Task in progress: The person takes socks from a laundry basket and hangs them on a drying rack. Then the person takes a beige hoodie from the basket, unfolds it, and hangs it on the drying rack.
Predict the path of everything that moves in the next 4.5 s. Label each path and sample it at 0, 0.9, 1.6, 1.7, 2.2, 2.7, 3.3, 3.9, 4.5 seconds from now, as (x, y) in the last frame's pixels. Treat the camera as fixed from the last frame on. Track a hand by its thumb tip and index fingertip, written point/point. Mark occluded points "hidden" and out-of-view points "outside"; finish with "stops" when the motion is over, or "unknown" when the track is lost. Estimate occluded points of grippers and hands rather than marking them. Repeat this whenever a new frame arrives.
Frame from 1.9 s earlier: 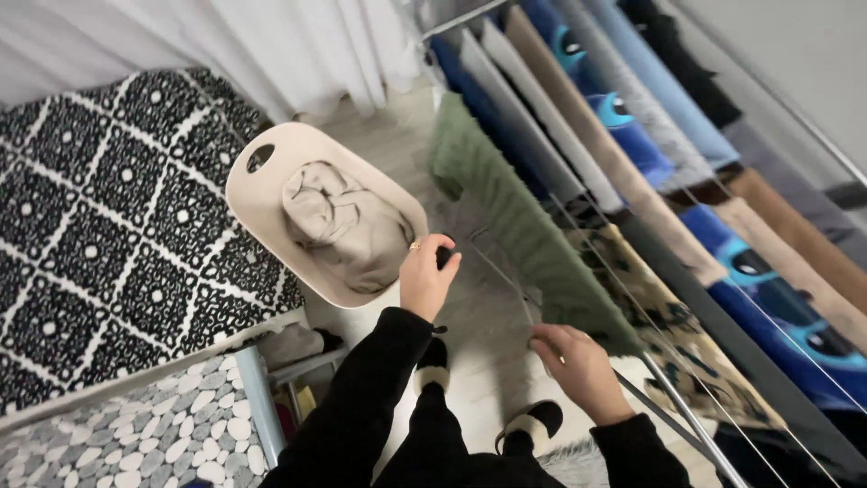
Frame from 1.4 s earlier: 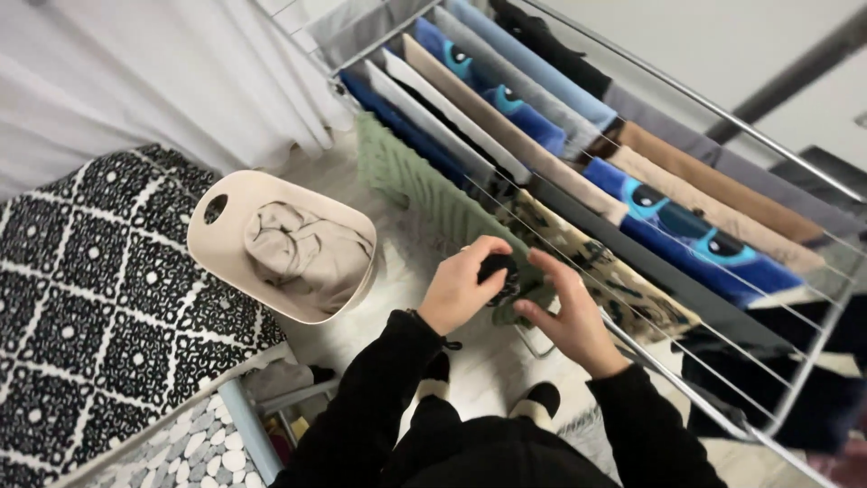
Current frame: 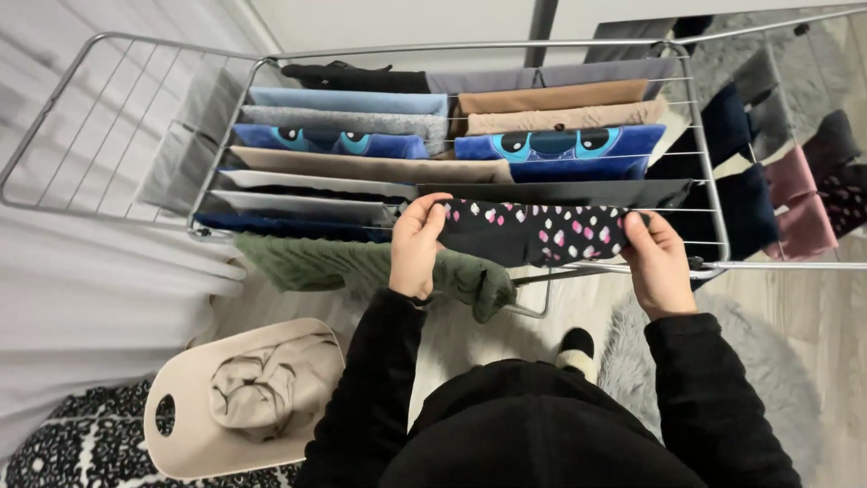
black sock with pink and white dots: (536, 233) (667, 175) (801, 138) (817, 126) (827, 76) (819, 66) (816, 66) (816, 72) (815, 77)
left hand: (441, 208)/(451, 198) (595, 148)/(581, 145) (725, 100)/(717, 107) (738, 91)/(729, 97) (760, 56)/(742, 65) (769, 64)/(738, 47) (832, 79)/(793, 68) (851, 67)/(795, 76) (832, 77)/(793, 94)
right hand: (628, 213)/(621, 212) (766, 141)/(759, 148) outside outside outside outside (851, 79)/(861, 55) (814, 103)/(831, 78) (817, 95)/(824, 79)

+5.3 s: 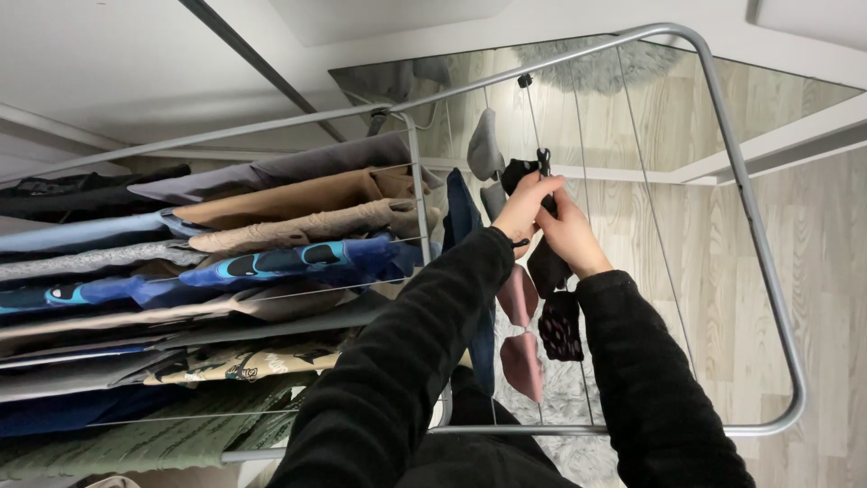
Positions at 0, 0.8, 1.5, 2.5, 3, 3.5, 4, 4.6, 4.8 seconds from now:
black sock with pink and white dots: (534, 172) (540, 171) (532, 174) (521, 205) (521, 205) hidden hidden hidden hidden
left hand: (569, 174)/(553, 167) (574, 183)/(537, 178) (559, 179)/(526, 176) (375, 269)/(389, 242) (167, 396)/(210, 348) outside/(67, 445) outside outside outside
right hand: (525, 204)/(544, 180) (526, 209)/(546, 181) (527, 203)/(547, 179) (425, 270)/(461, 220) (234, 392)/(262, 329) outside/(92, 423) outside outside outside

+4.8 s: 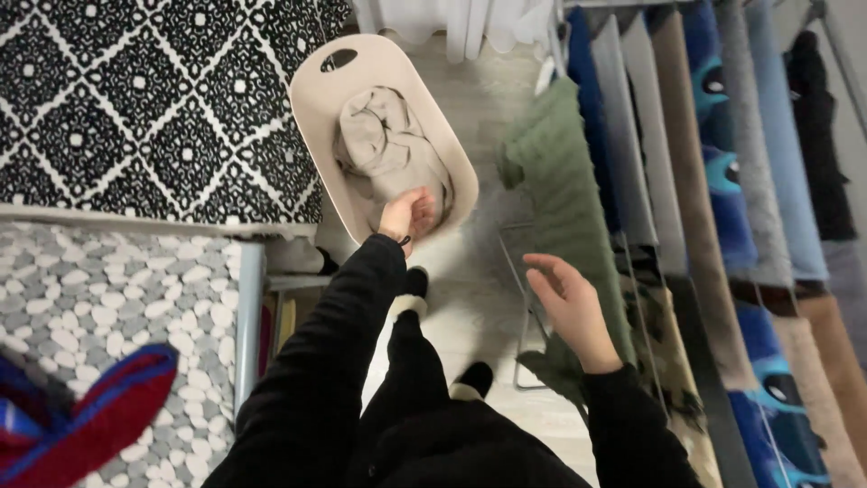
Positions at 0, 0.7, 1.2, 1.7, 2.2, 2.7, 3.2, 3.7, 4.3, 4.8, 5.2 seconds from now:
beige zip hoodie: (389, 152) (389, 152) (401, 164) (399, 170) (393, 157) (394, 166) (391, 188) (391, 229) (514, 441) (668, 420) (651, 406)
left hand: (423, 190)/(426, 191) (383, 113)/(384, 117) (395, 138)/(401, 131) (384, 146)/(387, 149) (373, 145)/(383, 145) (375, 166)/(378, 154) (372, 125)/(368, 113) (370, 55)/(363, 42) (561, 203)/(561, 207) (633, 124)/(825, 32) (554, 194)/(626, 159)
right hand: (534, 275)/(529, 263) (447, 180)/(444, 182) (446, 196)/(440, 196) (442, 197)/(438, 201) (442, 224)/(438, 224) (475, 297)/(471, 292) (494, 386)/(493, 371) (512, 445)/(509, 423) outside/(667, 441) outside unknown

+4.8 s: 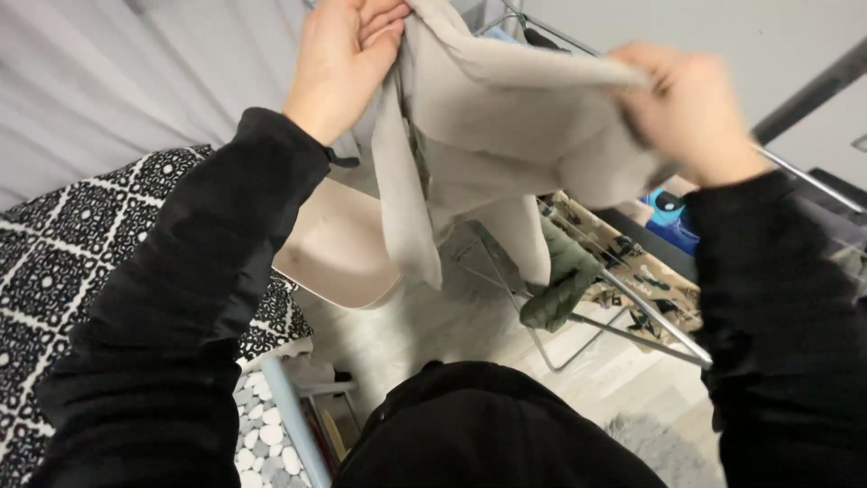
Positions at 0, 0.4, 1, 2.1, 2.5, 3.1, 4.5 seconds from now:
beige zip hoodie: (501, 136) (514, 158) (481, 201) (498, 143) (496, 162) (486, 211) (483, 171)
left hand: (393, 32)/outside (412, 105)/(424, 69) (487, 194)/(499, 111) (469, 86)/(477, 78) (461, 98)/(464, 86) (508, 201)/(522, 142) (536, 79)/(517, 99)

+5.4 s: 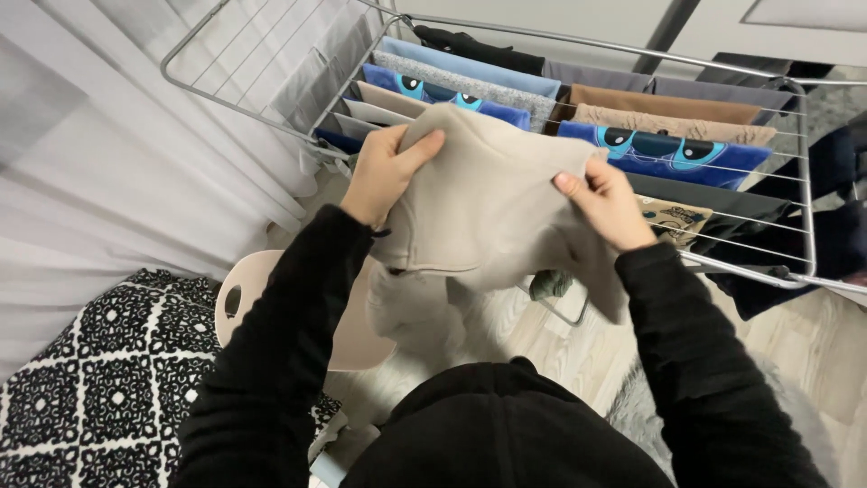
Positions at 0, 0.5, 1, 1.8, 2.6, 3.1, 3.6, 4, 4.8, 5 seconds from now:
beige zip hoodie: (481, 210) (482, 218) (501, 275) (482, 251) (467, 212) (538, 179) (556, 211) (552, 213) (484, 220) (479, 225)
left hand: (437, 137)/(427, 155) (417, 200)/(407, 174) (510, 228)/(515, 156) (482, 201)/(472, 201) (397, 139)/(394, 149) (433, 174)/(439, 176) (497, 217)/(496, 193) (548, 168)/(545, 125) (493, 122)/(505, 120) (487, 131)/(499, 117)
right hand: (551, 175)/(550, 172) (526, 175)/(531, 173) (487, 217)/(484, 204) (517, 211)/(522, 192) (615, 201)/(612, 194) (690, 85)/(697, 92) (624, 106)/(621, 111) (558, 131)/(561, 127) (541, 161)/(553, 132) (529, 152)/(534, 129)

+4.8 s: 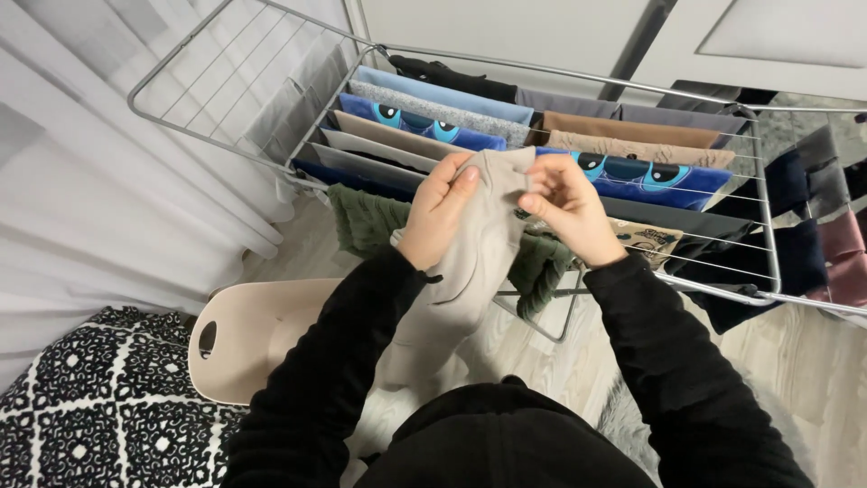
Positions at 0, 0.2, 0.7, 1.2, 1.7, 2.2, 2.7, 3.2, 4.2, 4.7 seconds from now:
beige zip hoodie: (467, 258) (463, 263) (481, 263) (458, 277) (439, 270) (437, 252) (437, 249) (440, 244) (494, 255) (506, 256)
left hand: (473, 164)/(485, 160) (467, 172)/(478, 158) (485, 196)/(476, 166) (471, 180)/(473, 165) (451, 139)/(456, 143) (412, 111)/(422, 110) (399, 99)/(410, 100) (383, 101)/(391, 105) (355, 155)/(365, 169) (385, 203)/(383, 181)
right hand: (521, 197)/(532, 169) (509, 189)/(513, 166) (504, 171)/(500, 172) (477, 202)/(484, 198) (475, 219)/(486, 225) (483, 237)/(520, 243) (506, 264)/(502, 252) (536, 276)/(546, 277) (650, 228)/(664, 227) (664, 206)/(655, 194)

